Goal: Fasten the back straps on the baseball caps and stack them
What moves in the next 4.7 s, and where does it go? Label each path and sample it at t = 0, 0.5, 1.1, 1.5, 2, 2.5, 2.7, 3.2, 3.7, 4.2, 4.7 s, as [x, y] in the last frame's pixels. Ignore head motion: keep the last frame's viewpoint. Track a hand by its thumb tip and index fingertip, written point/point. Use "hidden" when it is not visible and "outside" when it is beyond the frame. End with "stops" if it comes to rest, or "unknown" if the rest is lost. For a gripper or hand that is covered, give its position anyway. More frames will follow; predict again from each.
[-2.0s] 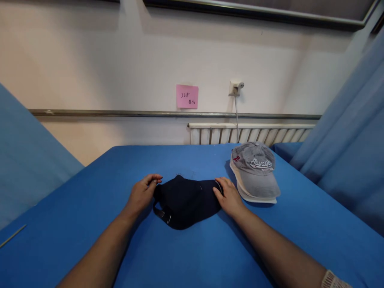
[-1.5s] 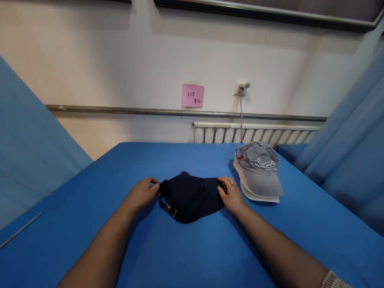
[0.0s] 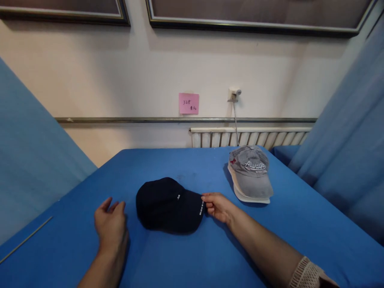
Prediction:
navy baseball cap: [170, 206] [220, 166] [264, 152] [260, 156] [253, 159] [253, 159] [253, 159] [253, 159] [253, 159] [242, 149] [243, 150]
left hand: [127, 202]/[115, 198] [212, 186]/[209, 182] [248, 169]/[240, 175] [242, 170]/[234, 170] [211, 195]/[215, 187] [184, 157]/[152, 134] [182, 155]/[164, 134] [186, 155]/[169, 137] [192, 164]/[177, 147] [207, 210]/[209, 200] [204, 198]/[203, 194]
right hand: [200, 198]/[203, 196] [236, 183]/[234, 172] [266, 172]/[268, 174] [266, 183]/[267, 184] [250, 201]/[248, 187] [230, 154]/[254, 130] [225, 152]/[238, 129] [225, 156]/[233, 137] [221, 163]/[227, 142] [233, 163]/[240, 151] [253, 139]/[252, 139]

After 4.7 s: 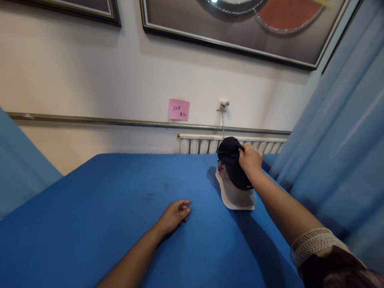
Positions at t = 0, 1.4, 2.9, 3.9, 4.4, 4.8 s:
navy baseball cap: [232, 160] [198, 188] [198, 186] [195, 186] [199, 185] [173, 192]
left hand: [193, 210]/[192, 204] [177, 201]/[175, 193] [183, 204]/[183, 200] [166, 193]/[167, 196] [183, 209]/[184, 210] [155, 187]/[152, 187]
right hand: [241, 150]/[240, 150] [187, 214]/[185, 199] [199, 193]/[196, 192] [193, 200]/[191, 197] [191, 203]/[187, 201] [198, 197]/[198, 188]

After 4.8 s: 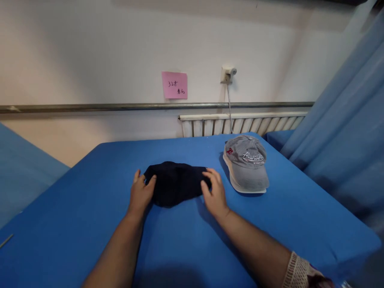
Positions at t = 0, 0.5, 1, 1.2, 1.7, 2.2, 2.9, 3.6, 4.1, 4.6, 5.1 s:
navy baseball cap: [175, 182] [181, 185] [190, 164] [181, 168] [125, 178] stops
gray "Always" baseball cap: [247, 162] [247, 162] [247, 162] [247, 162] [247, 162] [251, 154] [231, 130] [196, 192] [198, 185] [202, 183] [202, 182]
left hand: [157, 176]/[154, 175] [175, 182]/[171, 174] [186, 185]/[183, 183] [180, 183]/[179, 182] [102, 193]/[96, 194] unknown
right hand: [204, 183]/[203, 174] [200, 180]/[203, 170] [200, 182]/[206, 171] [191, 193]/[194, 181] [183, 209]/[182, 204] [230, 160]/[235, 150] [243, 134]/[242, 130] [211, 183]/[208, 171] [187, 209]/[180, 195] [189, 203]/[186, 199] [191, 202]/[189, 200]

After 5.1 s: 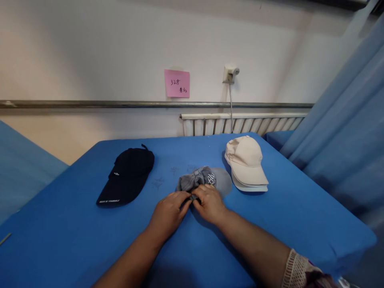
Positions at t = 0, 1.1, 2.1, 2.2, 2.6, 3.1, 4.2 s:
gray "Always" baseball cap: [205, 180] [206, 179] [206, 179] [206, 179] [206, 179] [205, 181] [194, 189]
left hand: [189, 202]/[192, 197] [186, 197]/[189, 195] [189, 201]/[191, 201] [188, 201]/[188, 203] [182, 193]/[184, 195] [189, 200]/[190, 202] [181, 194]/[180, 191]
right hand: [194, 200]/[192, 197] [195, 196]/[194, 197] [196, 197]/[196, 199] [195, 198]/[196, 200] [197, 196]/[194, 195] [189, 207]/[187, 200] [216, 175]/[217, 170]

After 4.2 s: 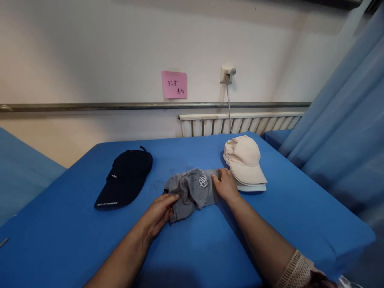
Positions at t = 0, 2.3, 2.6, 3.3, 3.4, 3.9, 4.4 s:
gray "Always" baseball cap: [192, 190] [122, 176] stops
beige baseball cap: [244, 160] [244, 160] [238, 157] [238, 160] [238, 161] [225, 142] [207, 168]
right hand: [214, 176]/[216, 170] [192, 194]/[192, 193] [231, 148]/[245, 139] [236, 142]/[245, 139] [240, 142]/[245, 138] [236, 127]/[228, 123] [213, 153]/[207, 155]

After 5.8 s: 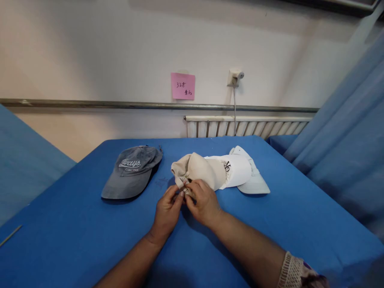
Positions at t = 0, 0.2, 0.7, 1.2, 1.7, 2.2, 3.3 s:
left hand: [185, 192]/[185, 182] [186, 197]/[191, 187] [181, 190]/[180, 193] [182, 194]/[183, 187] [185, 200]/[190, 197] [175, 189]/[175, 192] [177, 193]/[181, 190]

